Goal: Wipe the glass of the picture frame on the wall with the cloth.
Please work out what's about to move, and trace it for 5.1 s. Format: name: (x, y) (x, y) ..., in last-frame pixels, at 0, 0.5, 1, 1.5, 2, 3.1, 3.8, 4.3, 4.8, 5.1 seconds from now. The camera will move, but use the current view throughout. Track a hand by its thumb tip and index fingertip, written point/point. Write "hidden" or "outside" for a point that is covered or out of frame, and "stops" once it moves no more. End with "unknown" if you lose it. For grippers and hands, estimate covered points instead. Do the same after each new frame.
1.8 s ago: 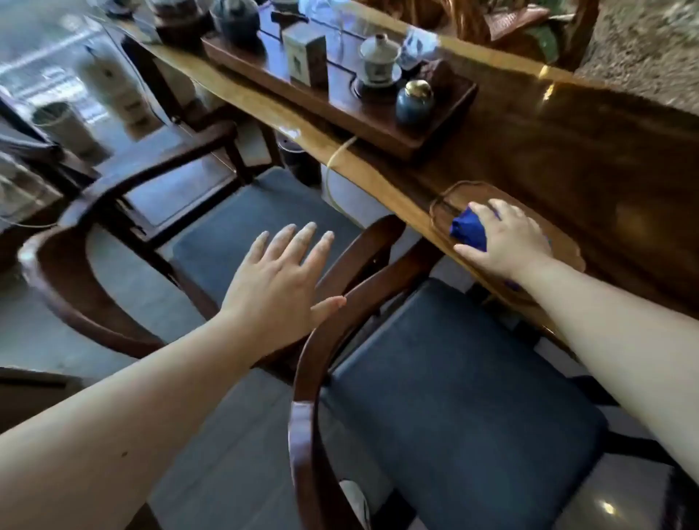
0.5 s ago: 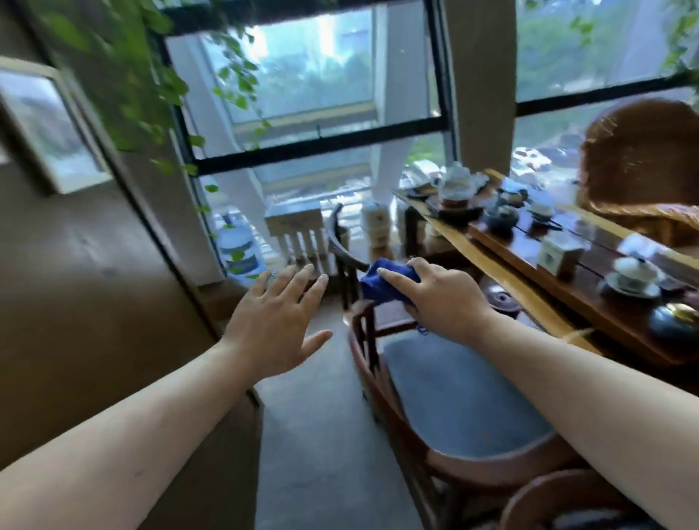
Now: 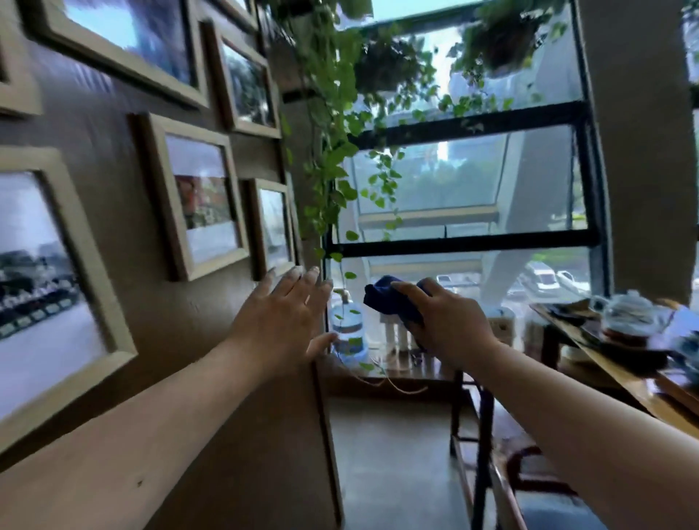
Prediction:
blue cloth: (390, 298) (315, 229) (276, 202) (283, 202) (275, 208) (277, 233) (278, 244) (281, 258) (295, 256) (294, 222)
left hand: (333, 338)/(319, 288) (285, 244)/(275, 200) (276, 206)/(267, 169) (270, 214)/(263, 175) (268, 210)/(261, 175) (266, 212)/(261, 175) (265, 210)/(259, 175) (265, 210)/(259, 176) (266, 209)/(261, 175) (276, 205)/(270, 174)
right hand: (402, 315)/(396, 284) (315, 235)/(317, 216) (274, 210)/(274, 188) (284, 216)/(280, 201) (277, 223)/(269, 205) (282, 246)/(270, 230) (290, 258)/(276, 246) (288, 267)/(274, 256) (298, 259)/(287, 252) (301, 234)/(290, 218)

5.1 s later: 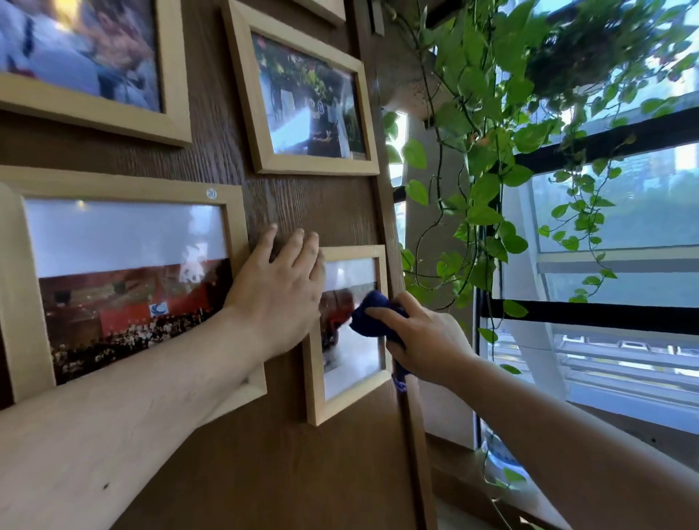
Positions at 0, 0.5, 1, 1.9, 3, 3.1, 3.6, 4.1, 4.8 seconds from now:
blue cloth: (376, 316) (318, 103) (278, 79) (319, 108) (361, 153) (364, 153) (341, 116) outside outside
left hand: (326, 297)/(324, 239) (280, 150)/(261, 75) (273, 131)/(241, 13) (278, 139)/(252, 35) (276, 140)/(248, 41) (278, 140)/(248, 40) (220, 124)/(202, 13) outside outside
right hand: (387, 338)/(371, 308) (326, 127)/(319, 79) (281, 80)/(272, 36) (330, 124)/(318, 88) (366, 155)/(354, 138) (370, 157)/(360, 138) (343, 135)/(339, 97) outside outside

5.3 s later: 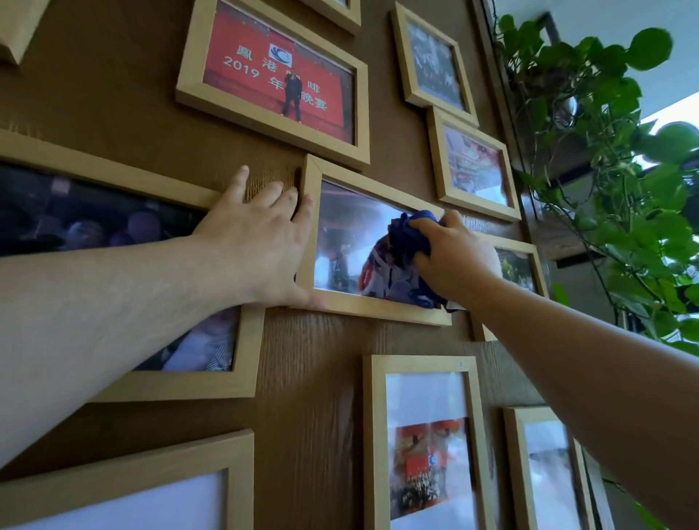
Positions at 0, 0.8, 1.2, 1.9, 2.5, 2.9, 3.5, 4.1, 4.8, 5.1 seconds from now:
blue cloth: (410, 243) (383, 268) (368, 282) (459, 341) (444, 399) (416, 425) (415, 454) (435, 492) outside outside
left hand: (333, 302)/(311, 189) (332, 303)/(311, 192) (334, 303)/(309, 193) (384, 364)/(378, 268) (391, 452)/(397, 342) (389, 444)/(397, 341) (390, 450)/(396, 342) (386, 454)/(393, 343) stops
right hand: (415, 250)/(412, 216) (389, 281)/(377, 246) (381, 291)/(353, 266) (469, 368)/(456, 326) (454, 433)/(441, 382) (417, 461)/(404, 399) (421, 500)/(402, 436) outside/(424, 474) outside/(466, 507) outside/(432, 529)

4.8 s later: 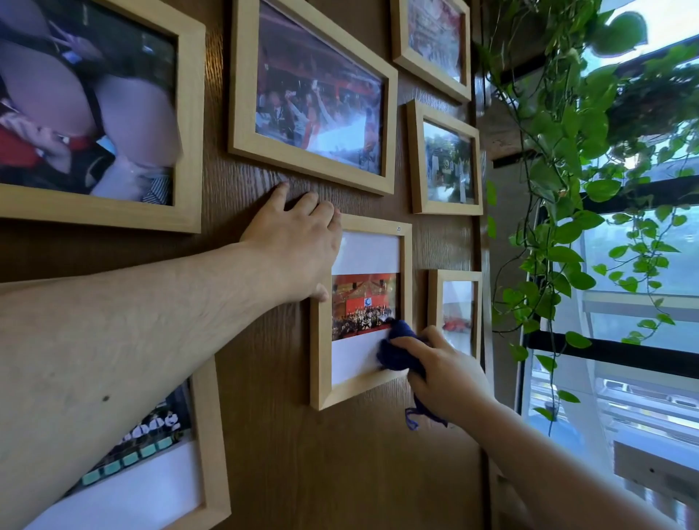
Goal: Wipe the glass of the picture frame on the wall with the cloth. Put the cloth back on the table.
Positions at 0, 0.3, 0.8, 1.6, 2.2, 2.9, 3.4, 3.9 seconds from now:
blue cloth: (400, 350) (377, 371) (377, 374) (476, 348) outside hidden hidden hidden
left hand: (330, 293)/(337, 202) (329, 294)/(336, 202) (330, 293)/(337, 202) (468, 395)/(455, 337) outside unknown
right hand: (406, 365)/(391, 334) (375, 380)/(364, 348) (383, 383)/(365, 355) (488, 374)/(471, 339) outside unknown

